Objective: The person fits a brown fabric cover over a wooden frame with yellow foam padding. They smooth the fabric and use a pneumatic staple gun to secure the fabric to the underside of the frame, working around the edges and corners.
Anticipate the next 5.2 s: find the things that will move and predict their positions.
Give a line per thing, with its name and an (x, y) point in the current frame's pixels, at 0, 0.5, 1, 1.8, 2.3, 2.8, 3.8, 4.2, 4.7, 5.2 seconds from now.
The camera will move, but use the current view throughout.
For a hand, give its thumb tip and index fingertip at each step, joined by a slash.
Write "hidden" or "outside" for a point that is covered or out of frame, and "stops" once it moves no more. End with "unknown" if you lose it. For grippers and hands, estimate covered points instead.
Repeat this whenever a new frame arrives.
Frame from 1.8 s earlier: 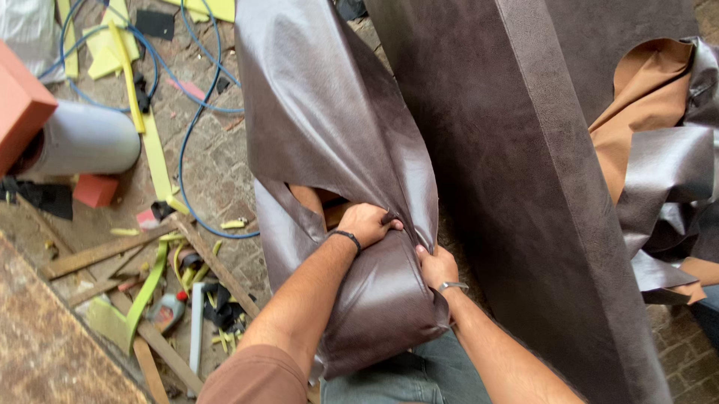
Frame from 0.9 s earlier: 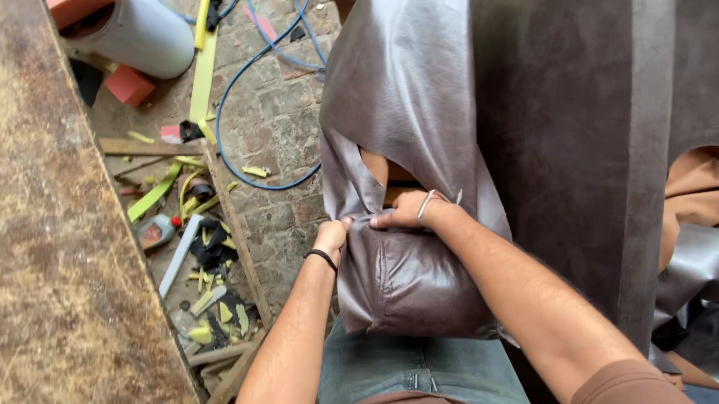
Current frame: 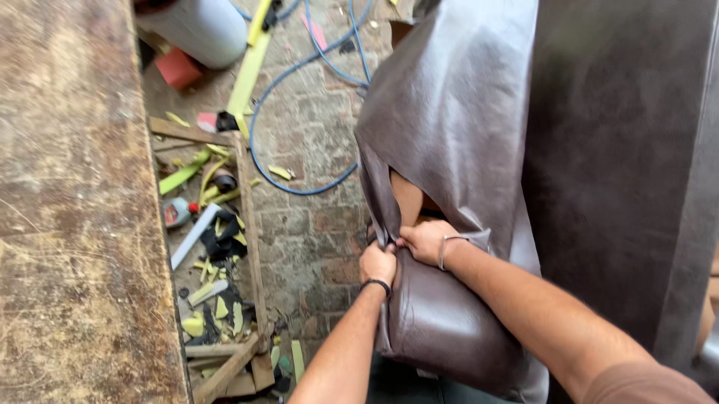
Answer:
brown faux leather cover: (449, 185) (443, 157) (452, 132) (450, 156) (376, 227) (386, 281) (360, 324) (356, 363) (351, 242) (320, 227)
wooden frame with yellow foam padding: (433, 210) (433, 210) (433, 210) (503, 211) (383, 288) (413, 263) (439, 270) (439, 328) (425, 210) (401, 173)
left hand: (389, 240)/(381, 237) (379, 270)/(386, 270) (366, 212)/(354, 196) (434, 271)/(426, 252) (333, 401)/(332, 374) (341, 347)/(313, 335) (333, 400)/(343, 393) outside (304, 293)/(324, 280) (289, 194)/(274, 199)
right hand: (394, 236)/(401, 234) (409, 267)/(399, 232) (450, 244)/(462, 210) (458, 270)/(472, 242) (404, 227)/(406, 225) (427, 244)/(446, 199) (461, 193)/(458, 182) (466, 159)/(466, 181) (512, 26)/(509, 60) (458, 15)/(480, 32)

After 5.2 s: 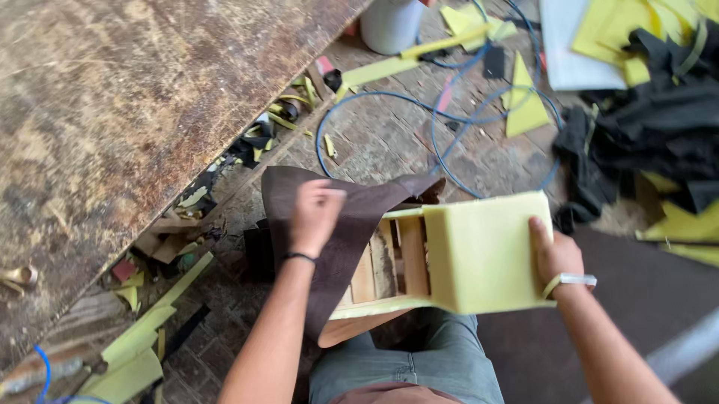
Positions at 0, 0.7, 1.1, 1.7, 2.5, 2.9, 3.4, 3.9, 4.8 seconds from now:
brown faux leather cover: (331, 230) (281, 161) (230, 211) (220, 276) (308, 234) (347, 267) (420, 245) (446, 237) (453, 216)
wooden frame with yellow foam padding: (410, 258) (422, 272) (422, 272) (422, 272) (422, 272) (422, 272) (422, 272) (422, 272) (386, 223)
left hand: (339, 193)/(326, 183) (238, 204)/(229, 185) (181, 310)/(163, 299) outside (335, 392)/(312, 374) (400, 339)/(394, 331) (503, 320)/(490, 304) (467, 217)/(450, 205) (408, 169)/(402, 166)
right hand: (537, 218)/(538, 237) (364, 198)/(365, 135) (274, 95)/(271, 87) (259, 211)/(268, 200) (397, 95)/(400, 71) (351, 204)/(340, 223) (485, 175)/(481, 176) (503, 159)/(510, 166) (512, 157)/(521, 162)

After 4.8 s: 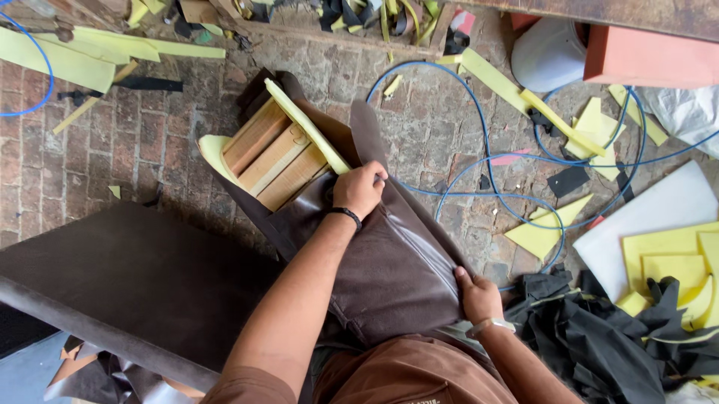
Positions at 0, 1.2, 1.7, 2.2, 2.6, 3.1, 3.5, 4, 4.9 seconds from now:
brown faux leather cover: (371, 252) (314, 246) (323, 239) (335, 258) (341, 253) (337, 238) (331, 231) (332, 234) (325, 235)
wooden frame with yellow foam padding: (320, 191) (294, 192) (306, 177) (303, 183) (296, 169) (296, 169) (296, 169) (297, 174) (288, 191)
left hand: (381, 182)/(380, 176) (342, 321)/(345, 320) (365, 321)/(348, 320) (323, 319)/(322, 314) (382, 220)/(365, 179) (428, 294)/(434, 256) (430, 290)/(438, 255) (289, 178)/(275, 156) (268, 146)/(261, 156)
right hand: (458, 269)/(461, 283) (382, 321)/(361, 318) (371, 313)/(363, 307) (446, 286)/(430, 266) (451, 286)/(453, 280) (453, 257)/(439, 240) (339, 190)/(366, 180) (384, 249)/(399, 214) (393, 252)/(400, 249)

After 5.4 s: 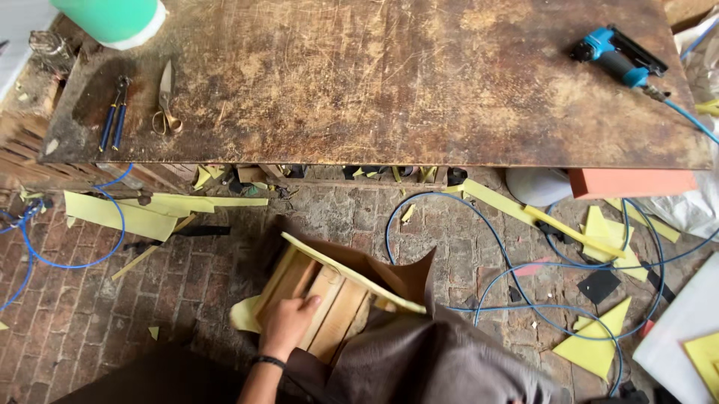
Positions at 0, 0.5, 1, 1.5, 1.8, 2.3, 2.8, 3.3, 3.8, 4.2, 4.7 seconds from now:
brown faux leather cover: (416, 359) (361, 310) (357, 159) (377, 141) (355, 122) (419, 54) (393, 39) (386, 82) (368, 86) (360, 117) (378, 138)
wooden frame with yellow foam padding: (337, 320) (252, 251) (339, 127) (354, 143) (330, 142) (353, 121) (355, 150) (355, 150) (355, 150) (355, 150) (379, 170)
left hand: (319, 299)/(307, 313) (228, 205)/(197, 193) outside (450, 16)/(445, 20) outside (334, 188)/(307, 180) (322, 111)/(273, 90) (282, 96)/(286, 110) (269, 188)/(273, 190) (270, 208)/(274, 200) (328, 260)/(324, 265)
right hand: (440, 346)/(437, 342) (457, 304)/(436, 310) (568, 187)/(504, 203) (578, 195)/(549, 207) (598, 177)/(589, 172) (492, 102)/(479, 87) (423, 108)/(414, 90) (434, 144)/(434, 136) (315, 248)/(306, 201) (335, 255)/(322, 249) (345, 298)/(344, 288)

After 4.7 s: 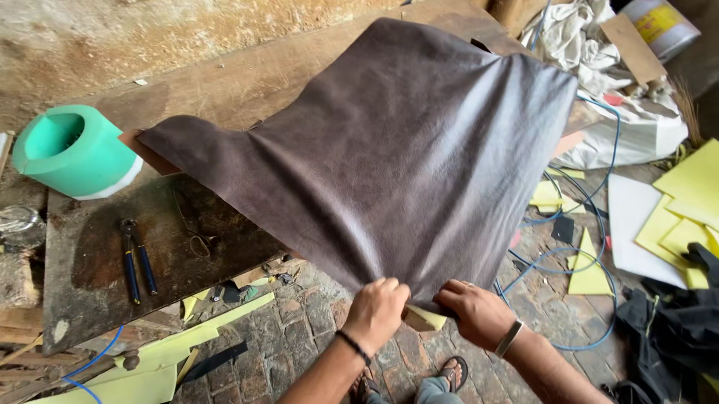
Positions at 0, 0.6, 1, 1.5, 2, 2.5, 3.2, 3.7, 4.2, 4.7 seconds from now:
brown faux leather cover: (388, 163) (382, 143) (381, 152) (368, 130) (383, 116) (364, 131) (357, 161) (354, 179) (361, 163) (364, 133)
wooden frame with yellow foam padding: (399, 191) (404, 154) (407, 146) (414, 107) stops
left hand: (402, 294)/(400, 302) (402, 287)/(400, 288) (407, 305)/(412, 295) (490, 186)/(474, 146) (530, 129)/(529, 89) (496, 127)/(502, 96) (486, 133)/(486, 135) (492, 149)/(494, 147) (493, 79)/(468, 58) (507, 105)/(493, 80)
right hand: (449, 312)/(443, 304) (430, 309)/(434, 298) (433, 319)/(438, 317) (488, 303)/(470, 291) (535, 131)/(555, 91) (530, 100)/(531, 94) (505, 112)/(509, 110) (511, 134)/(511, 125) (513, 130)/(516, 122) (515, 119)/(517, 114)

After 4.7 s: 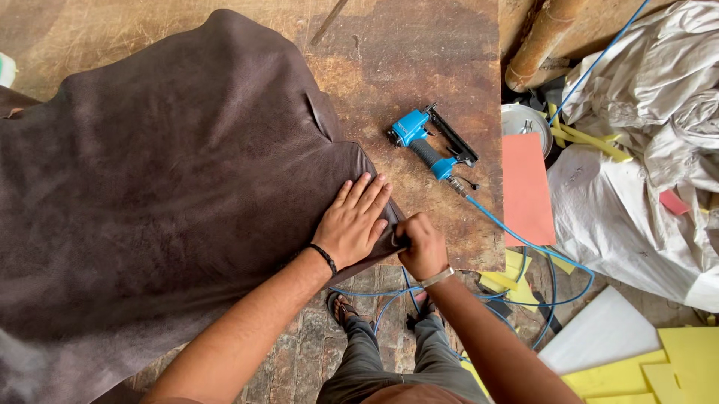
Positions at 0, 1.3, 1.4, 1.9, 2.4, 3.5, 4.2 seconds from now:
brown faux leather cover: (169, 196) (175, 203) (173, 212) (169, 198) (183, 196) (167, 196) (108, 227)
wooden frame with yellow foam padding: (180, 202) (180, 202) (180, 202) (180, 202) (180, 202) (180, 202) (100, 250)
blue pneumatic staple gun: (431, 140) (431, 140) (431, 140) (423, 147) (409, 256) (396, 263) (314, 280)
left hand: (386, 224)/(388, 188) (383, 232)/(386, 184) (383, 234)/(386, 186) (380, 233)/(385, 185) (375, 218)/(388, 176) (343, 240)/(352, 196) (297, 292)/(277, 250)
right hand: (406, 238)/(404, 235) (417, 259)/(417, 263) (443, 213)/(439, 213) (428, 170)/(449, 152) (397, 272)/(402, 263) (381, 279)/(385, 266) (340, 302)/(348, 253)

